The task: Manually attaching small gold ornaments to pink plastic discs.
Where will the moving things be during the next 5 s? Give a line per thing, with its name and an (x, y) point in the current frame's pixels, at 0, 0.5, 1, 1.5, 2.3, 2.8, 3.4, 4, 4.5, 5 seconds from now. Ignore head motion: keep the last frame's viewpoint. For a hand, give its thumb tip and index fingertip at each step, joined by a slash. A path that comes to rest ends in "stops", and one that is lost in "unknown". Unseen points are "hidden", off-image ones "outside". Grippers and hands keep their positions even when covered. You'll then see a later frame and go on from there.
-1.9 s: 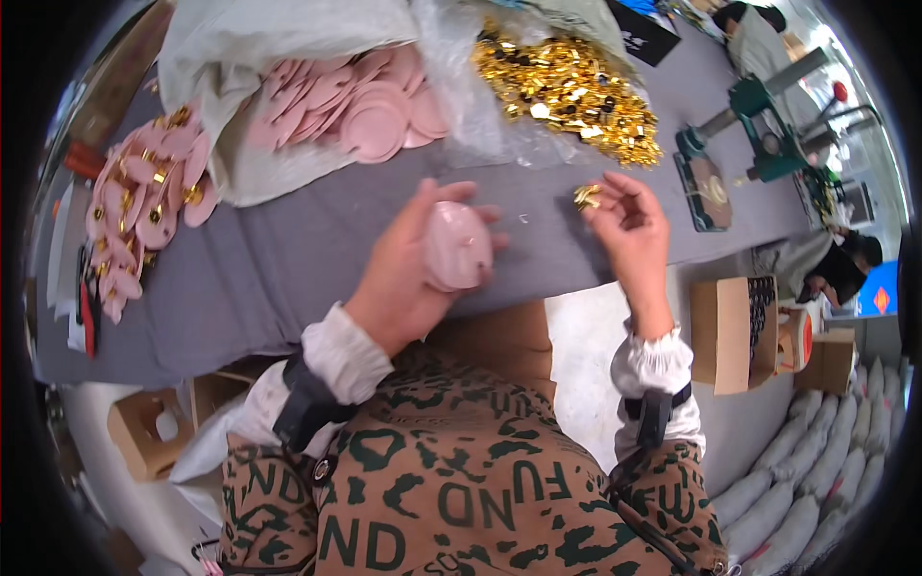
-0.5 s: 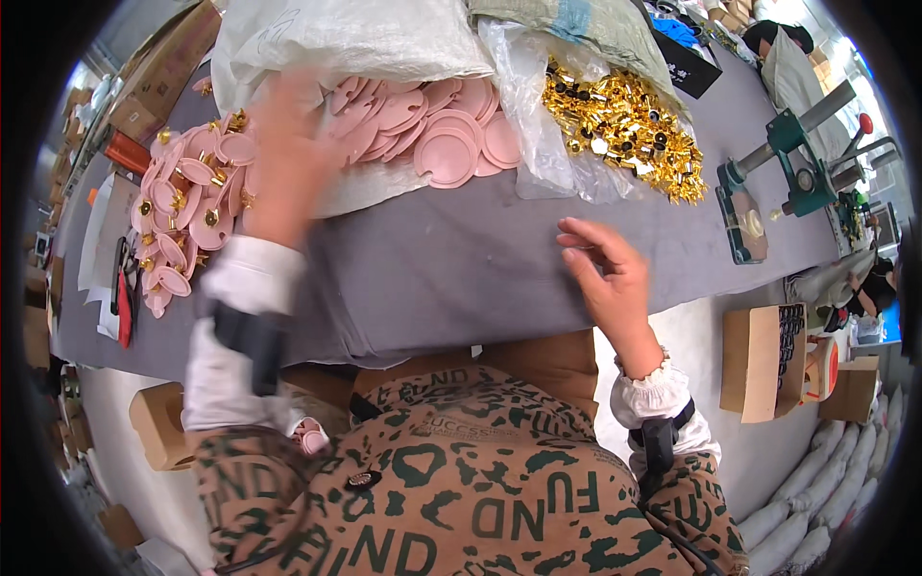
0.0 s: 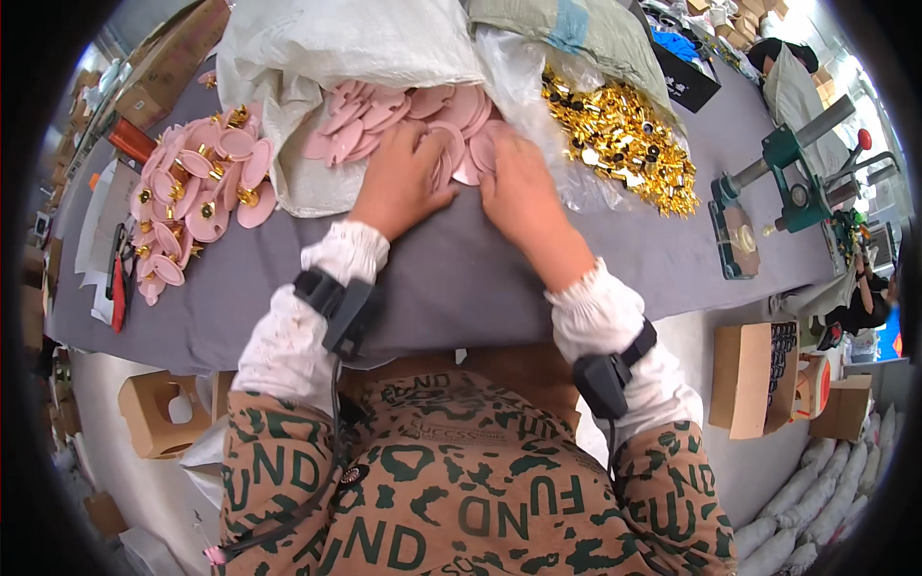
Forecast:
stack of pink plastic discs: (444, 153) (405, 198) (446, 214) (491, 245) (494, 253) (489, 252) (147, 127) (490, 255) (466, 267) (496, 310)
small gold ornament: hidden hidden hidden (645, 200) (588, 232) (538, 258) (182, 96) hidden hidden hidden
small gold ornament: hidden hidden hidden hidden hidden (573, 215) (569, 245) (565, 271) (561, 311) (522, 310)
left hand: (448, 190)/(447, 134) (335, 168)/(391, 153) (428, 212)/(453, 163) (460, 222)/(492, 201) (484, 234)/(515, 212) (523, 271)/(517, 220) (173, 111)/(141, 103) (442, 212)/(500, 210) (421, 230)/(478, 224) (496, 281)/(521, 273)
right hand: (486, 159)/(487, 128) (511, 186)/(510, 153) (472, 210)/(474, 183) (635, 206)/(650, 188) (587, 249)/(595, 229) (535, 274)/(538, 263) (597, 238)/(597, 216) (582, 261)/(584, 252) (577, 309)/(572, 285) (527, 328)/(529, 308)

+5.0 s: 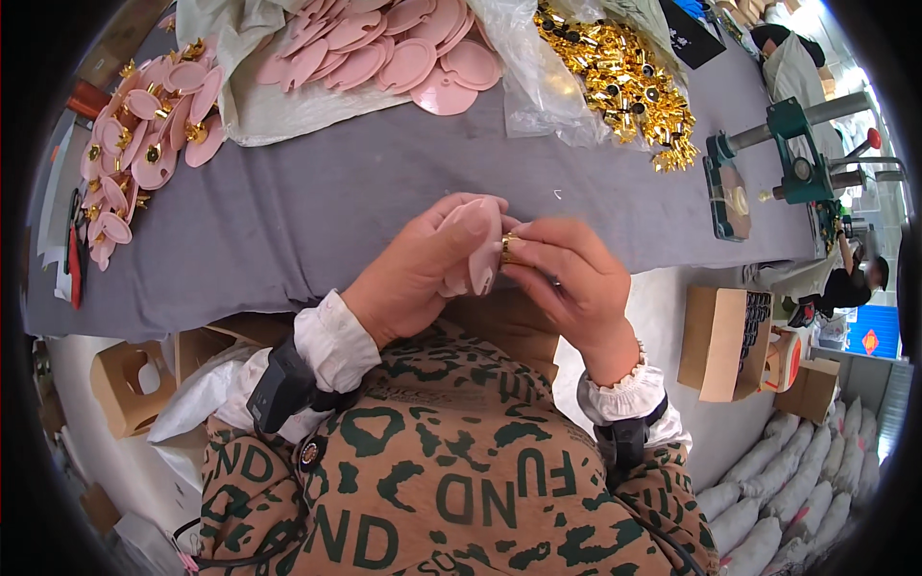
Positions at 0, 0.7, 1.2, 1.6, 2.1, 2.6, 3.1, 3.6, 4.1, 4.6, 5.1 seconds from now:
stack of pink plastic discs: (475, 246) (99, 78) (336, 126) (517, 190) (489, 174) hidden (384, 165) (480, 188) (493, 209) (480, 202) (474, 236)
small gold ornament: hidden hidden (585, 104) (560, 178) (522, 201) hidden hidden hidden hidden hidden hidden
small gold ornament: hidden hidden hidden hidden hidden hidden (586, 103) (546, 179) (516, 223) (511, 227) (508, 241)
right hand: (510, 270)/(515, 246) (616, 142)/(620, 126) (579, 112)/(586, 89) (560, 202)/(570, 180) (507, 226)/(517, 212) (578, 189)/(576, 174) (591, 120)/(592, 101) (538, 197)/(558, 181) (509, 246)/(517, 227) (498, 249)/(510, 235) (486, 254)/(491, 252)

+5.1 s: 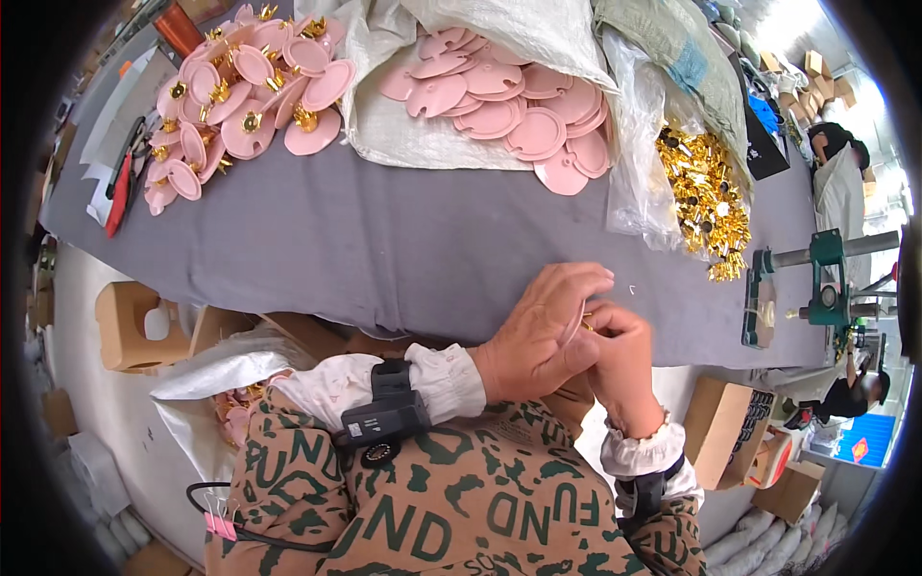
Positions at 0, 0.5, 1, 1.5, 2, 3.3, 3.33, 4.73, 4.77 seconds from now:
stack of pink plastic discs: hidden hidden (497, 123) (544, 160) (452, 165) (389, 243) (395, 244) (598, 291) (597, 289)
left hand: (594, 332)/(600, 273) outside (490, 126)/(490, 92) (539, 182)/(542, 123) (468, 150)/(462, 123) (343, 195)/(406, 191) (348, 197)/(411, 193) (598, 262)/(611, 254) (595, 261)/(609, 252)
right hand: (566, 330)/(571, 329) (521, 162)/(512, 113) (525, 169)/(505, 136) (553, 272)/(567, 217) (558, 231)/(578, 188) (486, 224)/(482, 172) (489, 221)/(483, 175) (690, 255)/(699, 247) (687, 253)/(695, 244)

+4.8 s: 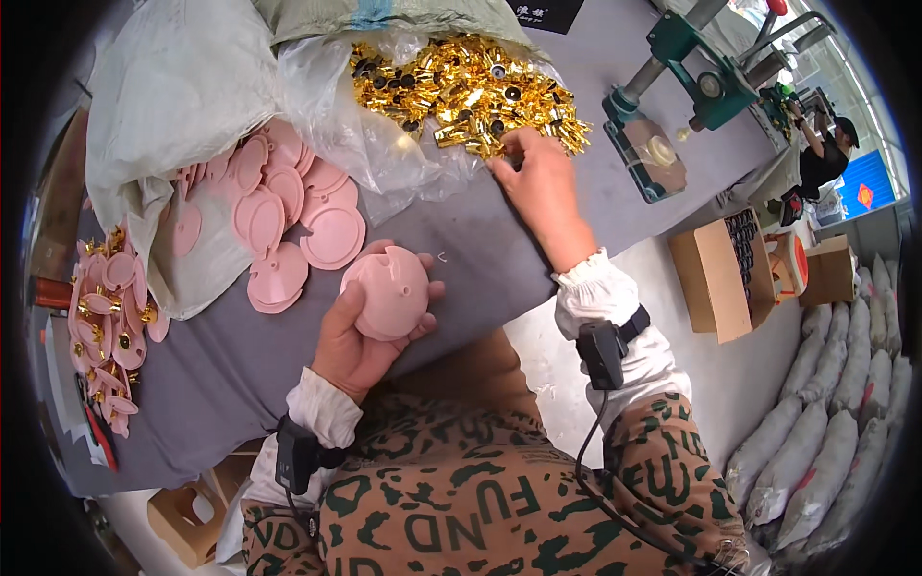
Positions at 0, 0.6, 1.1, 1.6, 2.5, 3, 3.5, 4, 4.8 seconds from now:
stack of pink plastic discs: (386, 292) (385, 303) (389, 330) (348, 353) (346, 374) (299, 374) (53, 293) (260, 294) (395, 325)
small gold ornament: (510, 156) (439, 300) (452, 329) (430, 342) (439, 364) (360, 358) hidden hidden hidden
small gold ornament: hidden hidden hidden hidden hidden hidden hidden (559, 158) (435, 335)
left hand: (347, 279)/(389, 243) (359, 280)/(401, 251) (379, 310)/(410, 285) (366, 369)/(370, 312) (340, 378)/(372, 327) (320, 392)/(290, 331) (57, 288)/(51, 286) (203, 288)/(226, 254) (365, 283)/(409, 275)
right hand: (506, 163)/(508, 149) (445, 300)/(426, 274) (461, 329)/(435, 312) (421, 349)/(408, 333) (427, 354)/(419, 350) (357, 365)/(338, 348) (449, 307)/(435, 293) (556, 176)/(565, 155) (446, 321)/(421, 314)

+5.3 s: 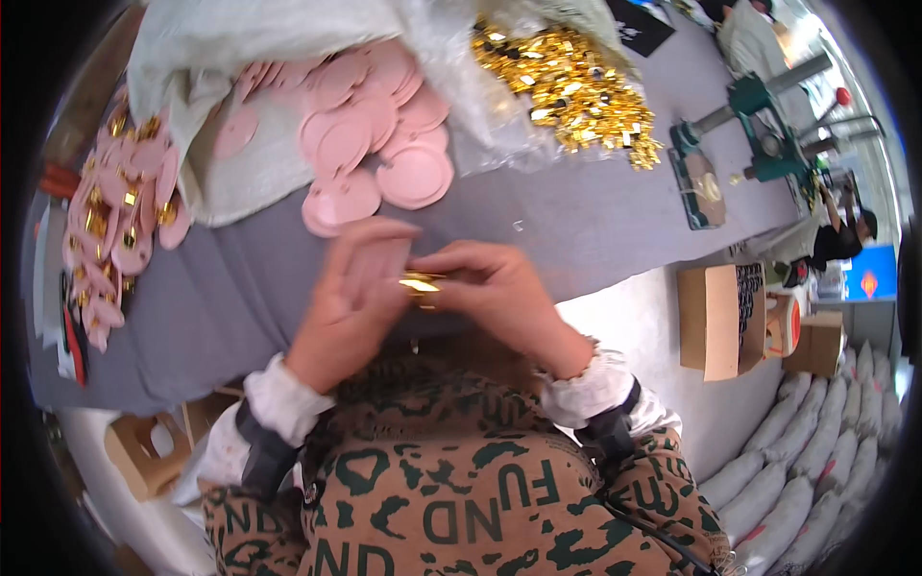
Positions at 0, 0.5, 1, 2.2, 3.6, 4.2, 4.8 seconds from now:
stack of pink plastic discs: (377, 269) hidden (450, 216) hidden (457, 255) hidden hidden
small gold ornament: hidden (544, 116) (530, 178) hidden hidden hidden hidden
right hand: (426, 289)/(414, 267) (549, 122)/(547, 101) (534, 190)/(542, 143) (552, 216)/(550, 196) (468, 285)/(464, 246) (404, 200)/(404, 157) (421, 224)/(411, 196)

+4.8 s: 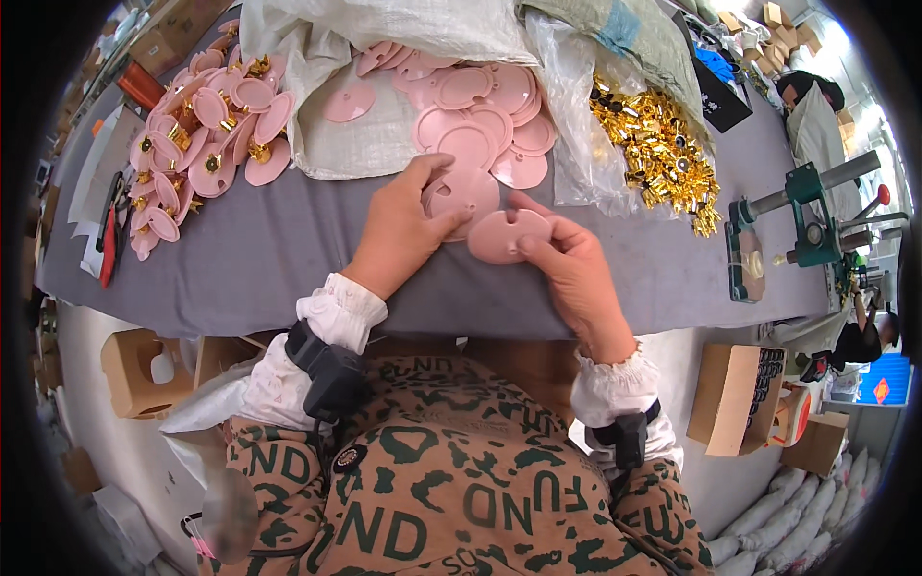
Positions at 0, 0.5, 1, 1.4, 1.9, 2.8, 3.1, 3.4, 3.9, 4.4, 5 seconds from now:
stack of pink plastic discs: (461, 199) (518, 248) (496, 246) (381, 216) (420, 202) (545, 235) (528, 245) (506, 248) (258, 80) (356, 103) (560, 228)
small gold ornament: hidden hidden hidden hidden hidden (657, 199) (560, 257) (543, 263) (314, 68) hidden hidden
small gold ornament: hidden hidden hidden hidden hidden hidden hidden hidden hidden (652, 194) (584, 238)
left hand: (461, 214)/(446, 163) (484, 252)/(496, 208) (448, 204)/(505, 213) (356, 197)/(405, 180) (395, 194)/(414, 172) (489, 210)/(521, 203) (503, 215)/(531, 213) (517, 228)/(529, 222) (313, 83)/(278, 62) (315, 94)/(333, 74) (527, 175)/(562, 200)
right hand: (522, 236)/(513, 210) (570, 250)/(570, 227) (527, 250)/(523, 225) (454, 198)/(455, 150) (479, 199)/(479, 174) (646, 206)/(658, 191) (573, 275)/(572, 237) (552, 282)/(545, 254) (566, 263)/(571, 221) (650, 199)/(655, 184) (585, 252)/(598, 217)

